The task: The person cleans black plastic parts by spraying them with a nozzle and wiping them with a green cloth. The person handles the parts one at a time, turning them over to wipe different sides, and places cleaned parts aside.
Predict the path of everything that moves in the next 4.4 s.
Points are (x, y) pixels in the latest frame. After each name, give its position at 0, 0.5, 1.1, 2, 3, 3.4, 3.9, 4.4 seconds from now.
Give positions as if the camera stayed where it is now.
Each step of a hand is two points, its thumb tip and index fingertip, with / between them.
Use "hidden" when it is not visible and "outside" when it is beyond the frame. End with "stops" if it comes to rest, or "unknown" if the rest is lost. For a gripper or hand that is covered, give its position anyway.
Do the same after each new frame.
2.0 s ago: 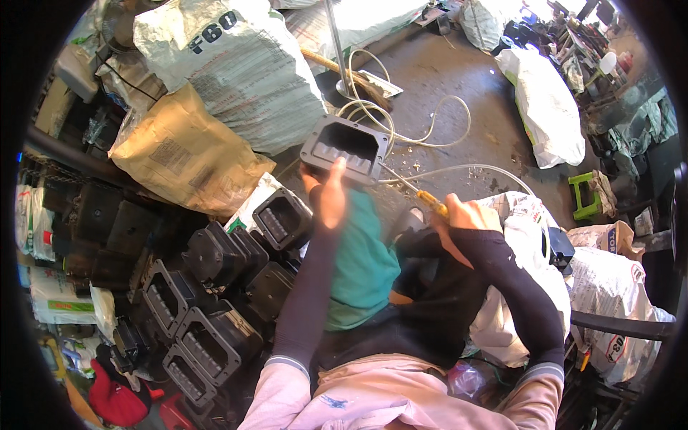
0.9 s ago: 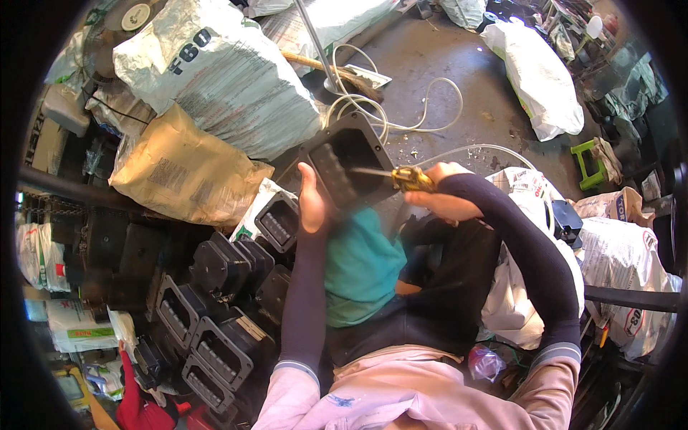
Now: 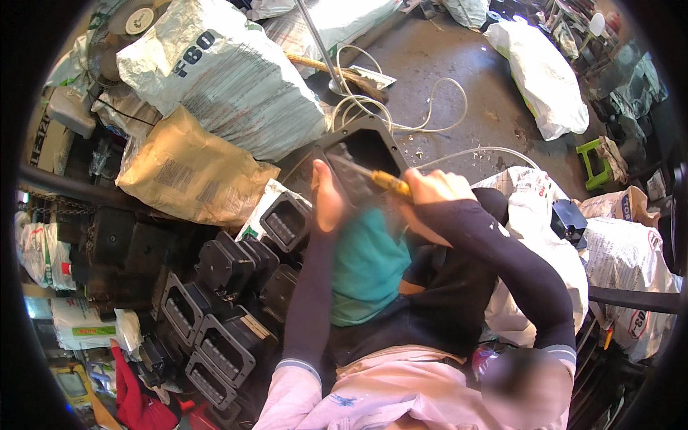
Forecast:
black plastic housing: (361, 161) (343, 154) (337, 140) (350, 216) (305, 172) (306, 171) (326, 190) (310, 217)
yellow spray gun with hose: (393, 184) (429, 185) (464, 192) (446, 217) (437, 225) (413, 214) (387, 185) (446, 264)
left hand: (314, 158)/(337, 148) (315, 155)/(310, 150) (337, 170)/(309, 140) (355, 237)/(359, 218) (290, 192)/(282, 180) (274, 180)/(279, 176) (291, 189)/(297, 182) (285, 224)/(272, 220)
right hand: (393, 200)/(415, 190) (429, 201)/(450, 195) (451, 213)/(466, 201) (440, 240)/(460, 229) (430, 256)/(452, 242) (408, 241)/(429, 229) (384, 204)/(401, 194) (447, 281)/(450, 253)

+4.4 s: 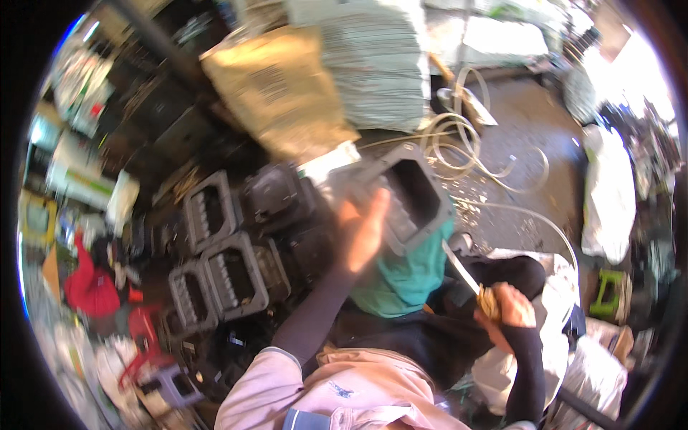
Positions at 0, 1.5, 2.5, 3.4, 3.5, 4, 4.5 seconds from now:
black plastic housing: (402, 199) (188, 342) hidden hidden hidden hidden hidden
black plastic housing: (342, 185) (342, 185) (342, 185) (364, 184) (367, 172) (447, 135) (462, 149)
yellow spray gun with hose: (488, 302) (457, 344) (457, 344) (457, 337) (463, 333) (510, 222) (505, 191)
green cloth: (403, 274) (400, 266) (409, 257) (422, 261) stops
left hand: (381, 191)/(361, 180) (179, 359)/(183, 355) (363, 214)/(345, 203) (352, 172)/(347, 175) (355, 165)/(352, 168) (437, 135)/(428, 131) (454, 151)/(442, 149)
right hand: (479, 317)/(493, 295) (437, 257)/(429, 231) (452, 276)/(454, 256) (456, 351)/(457, 323) (464, 346)/(465, 319) (504, 232)/(517, 223) (496, 198)/(509, 198)

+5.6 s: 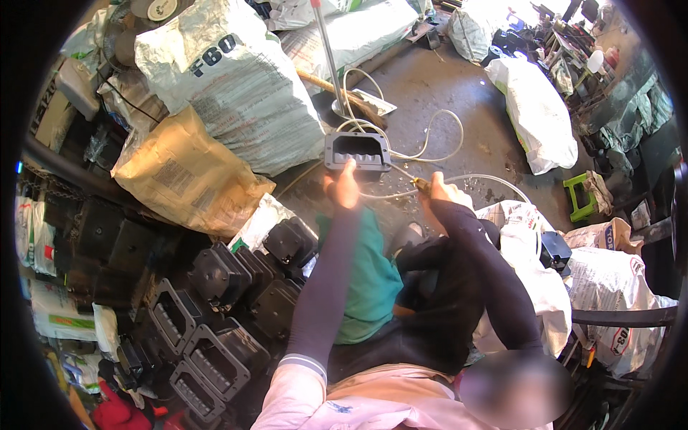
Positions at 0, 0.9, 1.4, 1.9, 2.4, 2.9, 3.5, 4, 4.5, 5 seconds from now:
black plastic housing: (357, 153) (371, 150) (385, 153) (385, 165) (382, 171) (385, 170) (377, 168) (383, 163) (389, 168) (369, 225)
yellow spray gun with hose: (423, 186) (429, 168) (424, 186) (446, 186) (435, 191) (410, 190) (442, 196) (457, 186) (462, 206) (457, 227)
left hand: (351, 160)/(334, 163) (362, 160)/(350, 154) (373, 165)/(363, 147) (345, 152)/(361, 146) (339, 152)/(368, 152) (344, 153)/(364, 155) (357, 154)/(350, 152) (368, 162)/(346, 147) (379, 183)/(379, 155) (362, 250)/(363, 237)
right hand: (427, 193)/(437, 189) (426, 172)/(443, 164) (424, 195)/(438, 182) (441, 196)/(454, 185) (431, 203)/(441, 195) (413, 198)/(430, 187) (445, 210)/(456, 199) (452, 197)/(468, 189) (465, 207)/(482, 198) (453, 236)/(462, 222)

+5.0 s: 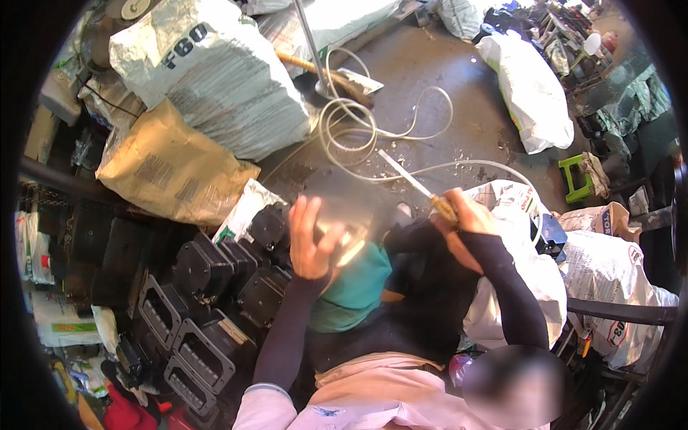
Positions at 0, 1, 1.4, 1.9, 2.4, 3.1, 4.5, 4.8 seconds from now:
black plastic housing: (346, 210) (290, 178) (306, 155) (300, 154) (299, 159) (323, 173) (323, 183) (327, 191)
yellow spray gun with hose: (444, 209) (415, 256) (380, 206) (415, 195) (398, 299) (409, 335) stops
green cloth: (353, 288) (353, 288) (353, 288) (353, 288) (353, 288) (347, 274) (349, 233) (342, 240)
left hand: (341, 236)/(339, 223) (289, 188)/(267, 178) (321, 178)/(289, 156) (311, 179)/(282, 152) (264, 159)/(287, 150) (271, 176)/(301, 159) (274, 182)/(309, 163) (270, 188)/(302, 166)
right hand: (438, 220)/(447, 204) (412, 264)/(424, 244) (405, 204)/(408, 184) (410, 207)/(431, 190) (401, 308)/(412, 286) (378, 244)/(386, 243) (362, 235)/(360, 205) (355, 224)/(372, 186)

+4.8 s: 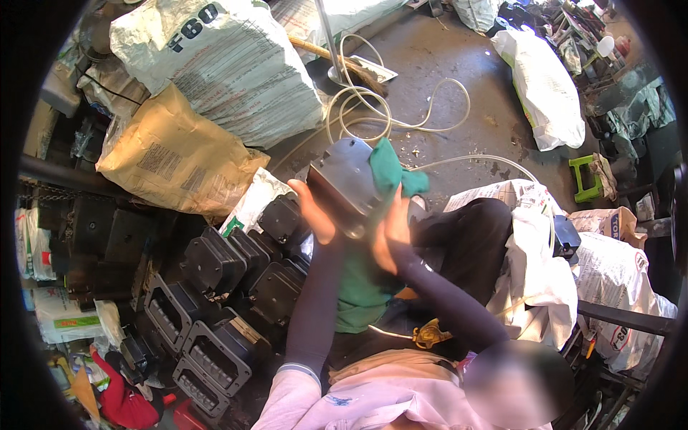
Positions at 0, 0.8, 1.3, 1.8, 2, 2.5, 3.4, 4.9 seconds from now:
black plastic housing: (348, 185) (372, 199) (368, 213) (353, 206) (349, 199) (355, 202) (340, 198) (340, 236)
green cloth: (374, 242) (398, 237) (381, 242) (375, 258) (375, 254) (393, 226) (385, 245) (364, 242)
left hand: (288, 180)/(322, 157) (307, 195)/(358, 190) (322, 194)/(376, 171) (284, 203)/(334, 176) (285, 200)/(329, 176) (301, 187)/(349, 176) (283, 185)/(319, 165) (290, 202)/(342, 190)
right hand: (376, 219)/(396, 180) (436, 173)/(434, 152) (393, 195)/(381, 173) (399, 227)/(402, 207) (397, 242)/(397, 225) (404, 234)/(413, 180) (400, 252)/(407, 221) (368, 252)/(362, 215)

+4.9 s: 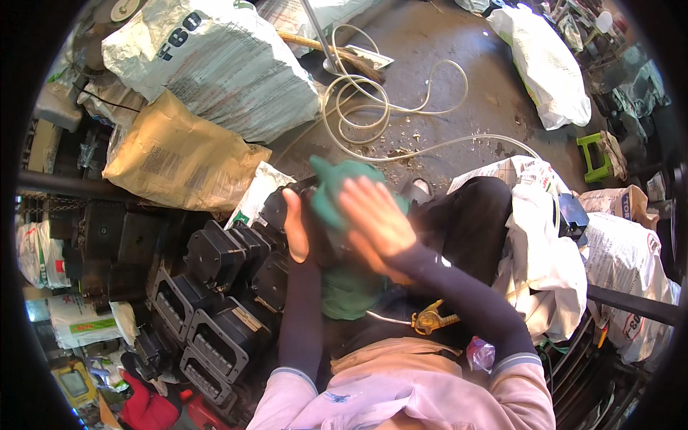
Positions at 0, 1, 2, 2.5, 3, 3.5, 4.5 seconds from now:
black plastic housing: (328, 220) (368, 194) (353, 216) (349, 226) (296, 208) (336, 215) (348, 233)
green cloth: (353, 226) (361, 280) (355, 276) (358, 263) (357, 240) (317, 227) (357, 297)
left hand: (279, 190)/(329, 176) (338, 208)/(310, 163) (366, 246)/(330, 176) (351, 254)/(320, 181) (289, 228)/(283, 182) (296, 235)/(320, 207) (247, 252)/(311, 197)
right hand: (357, 235)/(347, 198) (399, 212)/(406, 190) (370, 214)/(367, 196) (364, 199)/(354, 177) (414, 252)/(405, 233) (314, 265)/(298, 221) (388, 230)/(383, 218)

